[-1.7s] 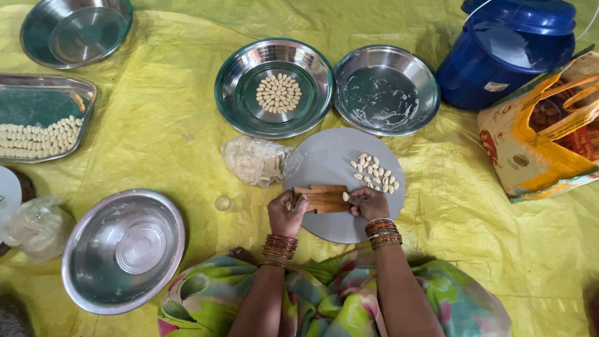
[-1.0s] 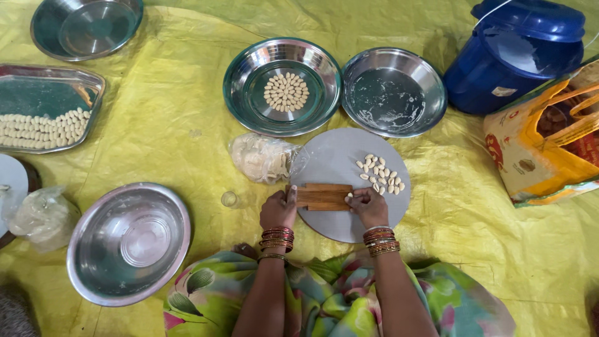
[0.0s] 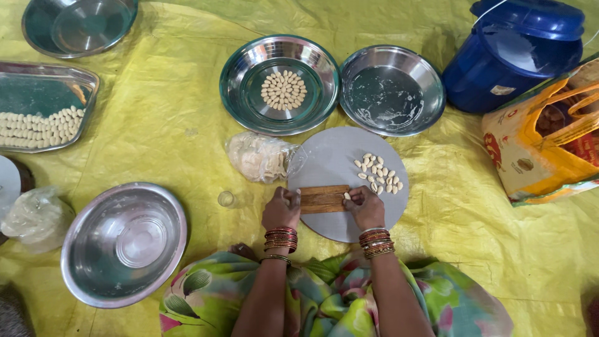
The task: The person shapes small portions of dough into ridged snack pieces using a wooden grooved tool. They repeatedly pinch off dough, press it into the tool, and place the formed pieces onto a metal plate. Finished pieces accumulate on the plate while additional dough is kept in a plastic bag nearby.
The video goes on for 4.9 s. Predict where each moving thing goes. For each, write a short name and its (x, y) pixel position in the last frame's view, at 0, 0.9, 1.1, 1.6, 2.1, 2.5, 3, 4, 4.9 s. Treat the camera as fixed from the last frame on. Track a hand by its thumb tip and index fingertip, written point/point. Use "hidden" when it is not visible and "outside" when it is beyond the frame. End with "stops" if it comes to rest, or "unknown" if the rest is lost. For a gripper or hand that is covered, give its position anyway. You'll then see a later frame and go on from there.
small dough piece: hidden hidden hidden hidden (332, 199) (352, 189) hidden hidden hidden
left hand: (298, 191)/(287, 193) (310, 188)/(316, 189) (310, 188)/(318, 187) (327, 199)/(325, 180) (329, 207)/(329, 184) (320, 206)/(327, 196) (287, 192)/(288, 196) (295, 197)/(280, 206) (306, 192)/(296, 205)
right hand: (345, 203)/(352, 195) (321, 220)/(313, 202) (325, 216)/(317, 206) (336, 205)/(330, 199) (334, 199)/(335, 190) (355, 188)/(354, 182) (356, 187)/(357, 183) (356, 185)/(352, 186) (334, 201)/(335, 196)

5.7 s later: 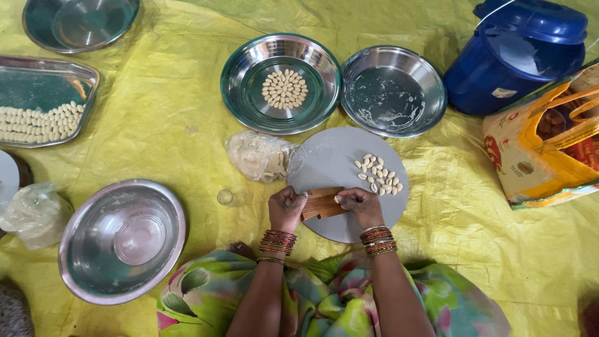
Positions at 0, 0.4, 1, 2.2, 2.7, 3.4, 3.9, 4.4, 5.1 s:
lump of pale dough: hidden hidden hidden hidden (311, 220) (322, 213) (322, 224) hidden hidden
left hand: (305, 193)/(293, 206) (305, 193)/(294, 206) (303, 195)/(293, 207) (281, 191)/(270, 200) (314, 188)/(306, 182) (326, 197)/(324, 186) (325, 212)/(323, 189) (282, 193)/(270, 196) (292, 205)/(278, 206)
right hand: (340, 201)/(340, 197) (345, 201)/(343, 197) (348, 198)/(349, 198) (378, 184)/(378, 178) (319, 221)/(312, 208) (330, 202)/(327, 196) (352, 190)/(354, 184) (356, 188)/(356, 186) (351, 190)/(351, 187)

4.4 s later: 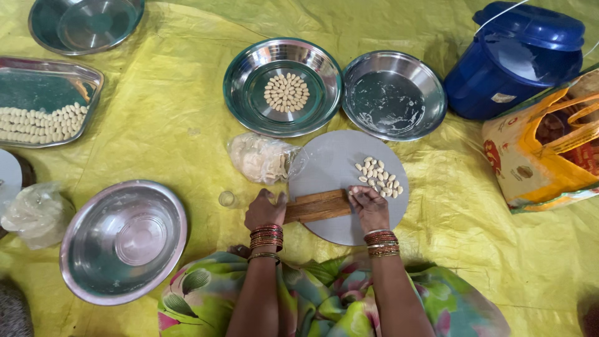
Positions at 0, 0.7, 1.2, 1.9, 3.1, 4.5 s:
small dough piece: (351, 193) (352, 193) (351, 194) hidden (333, 199) (344, 198)
left hand: (282, 195)/(271, 197) (292, 206)/(278, 207) (299, 197)/(294, 201) (306, 197)/(294, 205) stops
right hand: (355, 190)/(356, 188) (351, 192)/(350, 189) (354, 189)/(349, 188) (343, 195)/(341, 190) (335, 201)/(335, 196) (348, 200)/(349, 198)

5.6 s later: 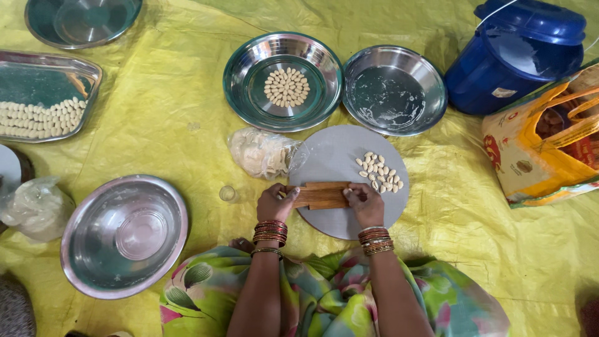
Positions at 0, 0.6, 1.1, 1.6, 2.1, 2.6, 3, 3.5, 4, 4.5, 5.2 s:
small dough piece: hidden hidden hidden hidden hidden hidden (334, 192) (356, 182) hidden hidden (359, 186)
left hand: (298, 189)/(289, 196) (296, 195)/(284, 199) (319, 191)/(317, 188) (319, 187)/(321, 182) (323, 199)/(324, 183) (326, 199)/(328, 183) (328, 204)/(333, 189) (311, 199)/(318, 201) (278, 189)/(274, 190) (291, 194)/(285, 198) (297, 190)/(289, 198)
right hand: (348, 193)/(350, 188) (377, 188)/(382, 180) (325, 213)/(321, 195) (323, 211)/(321, 206) (326, 209)/(323, 199) (331, 200)/(330, 192) (338, 194)/(336, 188) (362, 186)/(361, 176) (359, 182)/(359, 179) (364, 180)/(359, 181) (366, 181)/(360, 176)

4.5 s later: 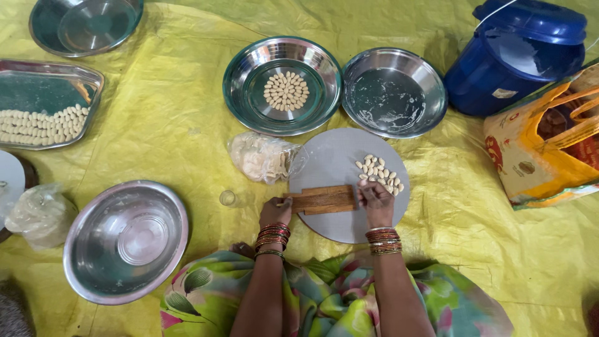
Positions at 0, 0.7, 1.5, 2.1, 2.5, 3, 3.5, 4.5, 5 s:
small dough piece: hidden (359, 189) (348, 192) (341, 194) (334, 197) (330, 199) (336, 199) (346, 201) (349, 201)
left hand: (290, 198)/(285, 202) (297, 194)/(289, 201) (304, 189)/(300, 198) (312, 193)/(304, 201) stops
right hand: (363, 182)/(359, 184) (366, 184)/(360, 179) (359, 186)/(358, 182) (342, 195)/(342, 190) (335, 198)/(335, 194) (331, 200)/(334, 196) (337, 200)/(339, 197) (351, 202)/(351, 199) (353, 201)/(354, 200)

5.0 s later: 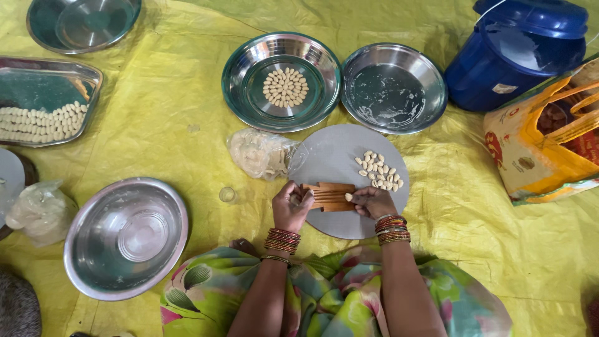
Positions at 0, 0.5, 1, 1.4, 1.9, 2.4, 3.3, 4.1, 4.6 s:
lump of pale dough: hidden hidden hidden (305, 208) (316, 216) (321, 209) (310, 208) hidden hidden
left hand: (311, 191)/(303, 199) (308, 189)/(302, 196) (287, 192)/(279, 190) (302, 179)/(305, 175) (314, 185)/(318, 181) (325, 191)/(325, 180) (306, 193)/(314, 191) (288, 193)/(282, 191) (298, 192)/(285, 191)
right hand: (353, 197)/(354, 196) (341, 196)/(348, 194) (387, 193)/(391, 191) (353, 193)/(354, 180) (320, 214)/(318, 204) (334, 200)/(328, 191) (361, 184)/(359, 178) (367, 179)/(363, 183) (373, 177)/(362, 183)

